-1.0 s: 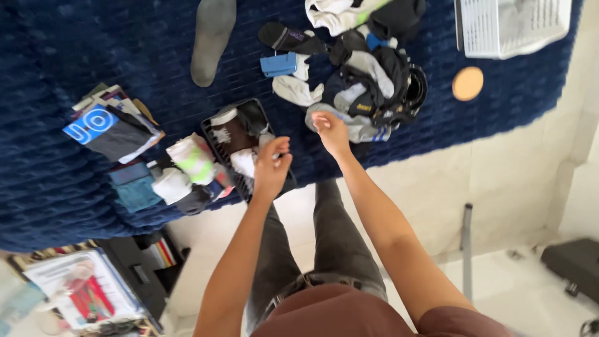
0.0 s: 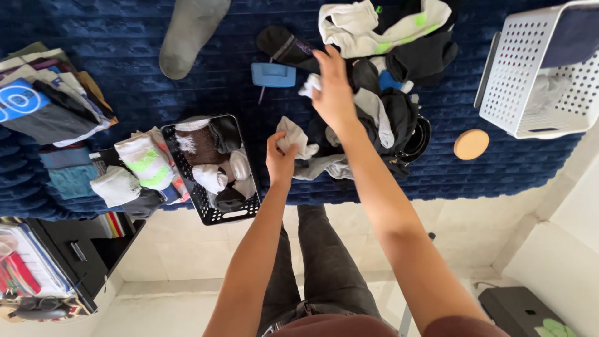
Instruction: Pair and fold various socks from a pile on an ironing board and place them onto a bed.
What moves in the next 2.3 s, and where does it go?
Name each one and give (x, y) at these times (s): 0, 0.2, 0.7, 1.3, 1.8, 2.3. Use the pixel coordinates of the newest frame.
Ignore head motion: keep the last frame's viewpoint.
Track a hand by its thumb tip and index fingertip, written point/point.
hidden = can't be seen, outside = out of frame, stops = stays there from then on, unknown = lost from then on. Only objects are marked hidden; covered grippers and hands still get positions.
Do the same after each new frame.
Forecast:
off-white ankle sock: (295, 138) (297, 137) (311, 132) (305, 121) stops
small white sock: (310, 86) (306, 93) (369, 145) (324, 120) (336, 95) (358, 200)
gray sock with blue stripes: (321, 168) (321, 168) (340, 165) (326, 158) (335, 147) (319, 172)
black sock with purple lettering: (288, 47) (288, 47) (288, 47) (288, 47) (312, 54) (342, 163)
white sock with neon green marks: (374, 31) (374, 31) (374, 31) (374, 31) (369, 28) (375, 118)
left hand: (296, 146)/(284, 133) (301, 151)/(285, 134) (320, 174)/(308, 134) (320, 157)/(306, 141) (328, 148)/(310, 138) (315, 142)/(318, 140)
right hand: (317, 86)/(317, 52) (310, 88)/(313, 66) (362, 143)/(366, 133) (331, 120)/(327, 105) (344, 58)/(356, 38) (379, 175)/(387, 171)

